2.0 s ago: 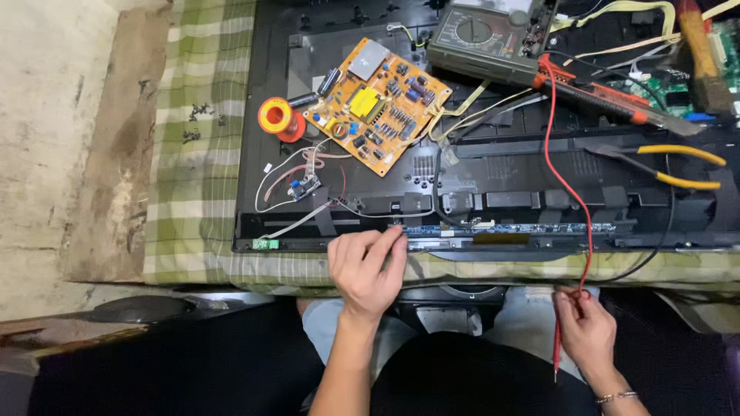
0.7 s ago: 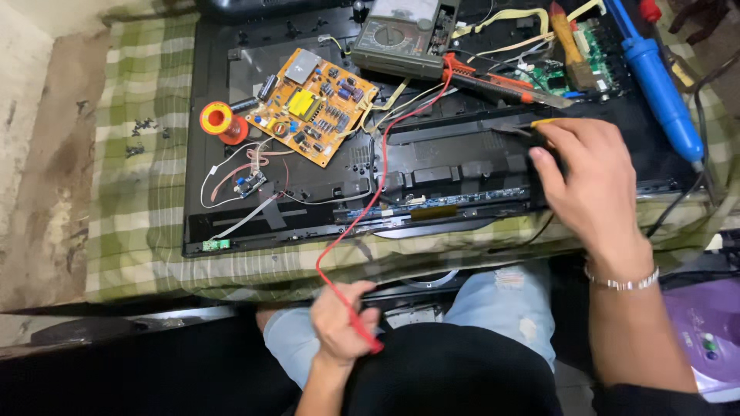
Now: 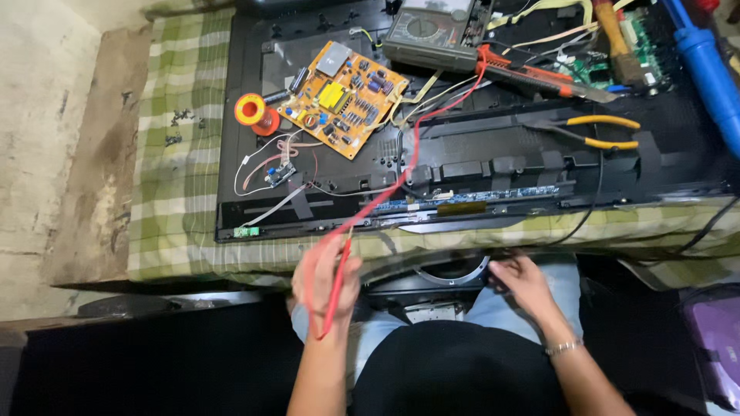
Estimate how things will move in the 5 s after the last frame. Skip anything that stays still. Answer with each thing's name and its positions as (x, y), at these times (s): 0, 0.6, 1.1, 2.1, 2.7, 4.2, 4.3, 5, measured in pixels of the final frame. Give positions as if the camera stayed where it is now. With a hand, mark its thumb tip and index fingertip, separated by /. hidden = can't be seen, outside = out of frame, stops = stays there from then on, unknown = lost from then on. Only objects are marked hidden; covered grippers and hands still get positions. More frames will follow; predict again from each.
red multimeter test probe with lead: (336, 287) (390, 257) (405, 252) (408, 249) (417, 245) (419, 239) (419, 239) (430, 240)
black multimeter test probe with lead: (499, 266) (596, 262) (652, 221) outside (508, 242) (486, 233) (485, 233) (516, 233)
left hand: (359, 258)/(341, 237) (423, 235)/(414, 216) (429, 228)/(424, 216) (427, 229)/(419, 217) (435, 223)/(435, 219) (439, 219)/(438, 214) (438, 219)/(438, 214) (451, 223)/(450, 213)
right hand: (488, 267)/(499, 265) (571, 252)/(576, 248) (543, 250)/(564, 239) outside (497, 244)/(489, 232) (458, 211)/(457, 210) (459, 212)/(457, 211) (493, 208)/(492, 205)

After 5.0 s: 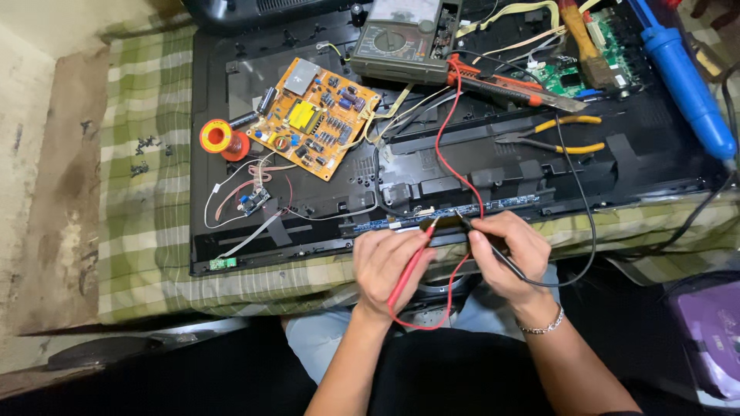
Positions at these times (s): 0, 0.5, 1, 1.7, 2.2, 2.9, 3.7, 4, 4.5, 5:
red multimeter test probe with lead: (410, 267) (423, 262) (425, 259) (426, 263) (425, 263) (438, 268) stops
black multimeter test probe with lead: (498, 253) (494, 250) (493, 249) (496, 250) (496, 252) (517, 233) (497, 221) stops
left hand: (431, 248)/(429, 238) (443, 240)/(441, 230) (443, 236)/(442, 231) (446, 236)/(443, 231) (446, 237)/(443, 233) (454, 244)/(452, 235) stops
right hand: (473, 228)/(471, 225) (470, 225)/(468, 223) (463, 221)/(463, 224) (465, 223)/(464, 224) (463, 224)/(464, 224) (478, 215)/(477, 211) (463, 214)/(459, 212) stops

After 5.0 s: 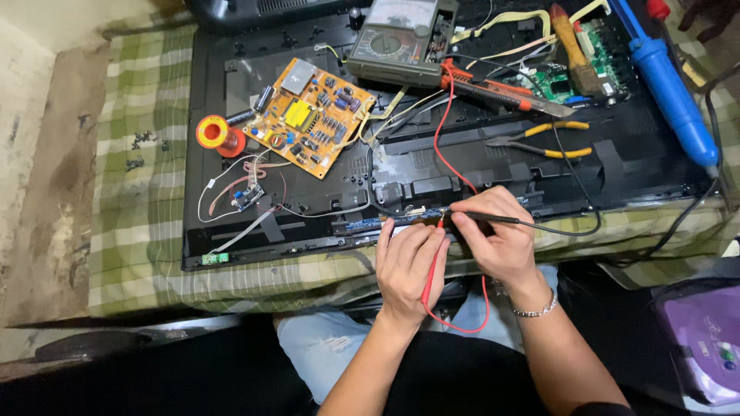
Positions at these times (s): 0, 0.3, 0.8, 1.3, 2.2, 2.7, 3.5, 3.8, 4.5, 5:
red multimeter test probe with lead: (432, 266) (429, 264) (427, 265) (427, 264) (444, 266) (459, 262) (474, 245) stops
black multimeter test probe with lead: (489, 217) (505, 211) (500, 215) (500, 216) (556, 240) (570, 237) (556, 241) stops
left hand: (447, 240)/(443, 231) (446, 243)/(441, 232) (447, 243)/(441, 233) (447, 238)/(442, 231) (463, 244)/(459, 235) (480, 240)/(477, 231) (496, 225)/(500, 213) stops
right hand: (454, 211)/(450, 208) (470, 203)/(466, 204) (465, 206)/(461, 204) (464, 205)/(460, 206) (527, 214)/(527, 202) (540, 219)/(541, 211) (524, 220)/(522, 215) (521, 217)/(520, 213) stops

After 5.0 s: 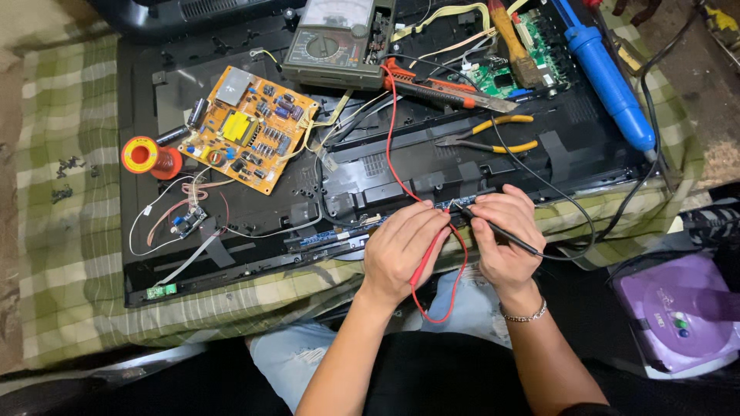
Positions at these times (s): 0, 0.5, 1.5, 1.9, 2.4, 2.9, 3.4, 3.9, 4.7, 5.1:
black multimeter test probe with lead: (508, 236) (508, 234) (511, 216) (510, 208) (513, 206) (521, 203) (520, 202) (514, 200) (518, 205) (520, 214)
right hand: (470, 215)/(471, 210) (470, 214)/(471, 209) (473, 199)/(473, 200) (476, 195)/(476, 199) (480, 194)/(477, 198) (489, 192)/(480, 197) (488, 190)/(480, 195) (482, 189)/(478, 194) (482, 192)/(478, 198) (489, 198)/(481, 201)

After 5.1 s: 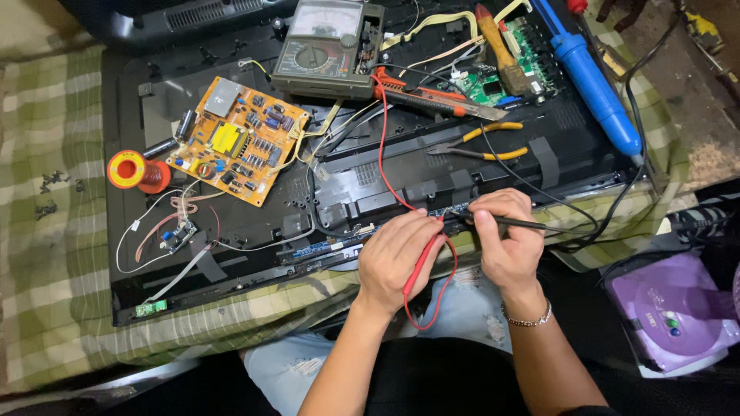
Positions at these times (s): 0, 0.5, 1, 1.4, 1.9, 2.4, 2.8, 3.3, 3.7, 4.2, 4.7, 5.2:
black multimeter test probe with lead: (512, 222) (508, 226) (500, 235) (500, 235) (502, 231) (510, 228) (507, 227) (506, 225) (506, 227) (511, 233) stops
right hand: (481, 207)/(473, 209) (473, 210)/(469, 210) (465, 219)/(465, 217) (465, 218)/(464, 216) (472, 214)/(468, 215) (479, 212)/(472, 214) (477, 209)/(471, 210) (475, 208)/(471, 211) (475, 210)/(470, 211) (485, 214)/(474, 216) (479, 212)/(473, 214) (477, 212)/(473, 213)

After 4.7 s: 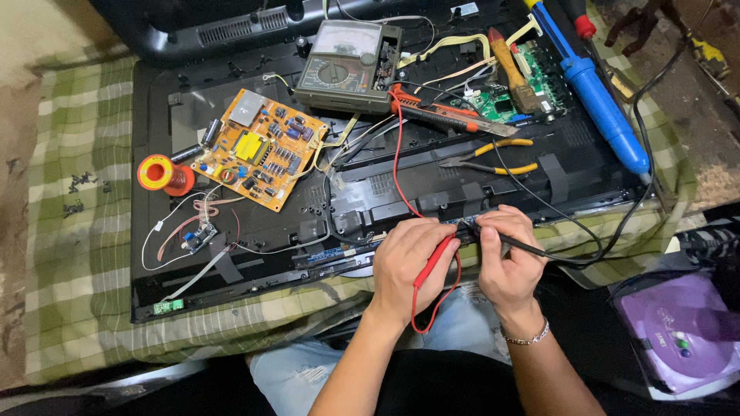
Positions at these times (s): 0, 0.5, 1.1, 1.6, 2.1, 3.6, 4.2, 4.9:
black multimeter test probe with lead: (517, 243) (516, 243) (515, 240) (520, 235) (519, 233) (523, 237) (526, 236) (533, 239)
left hand: (454, 239)/(455, 229) (456, 240)/(456, 232) (457, 239)/(458, 231) (457, 239)/(456, 232) (456, 241)/(456, 234) (463, 241)/(463, 230) (465, 241)/(465, 231) (470, 240)/(471, 227)
right hand: (487, 222)/(481, 224) (485, 222)/(481, 223) (485, 221)/(483, 223) (492, 218)/(483, 221) (492, 217)/(484, 219) (493, 219)/(488, 223) (497, 219)/(491, 221) (507, 219)/(496, 223)

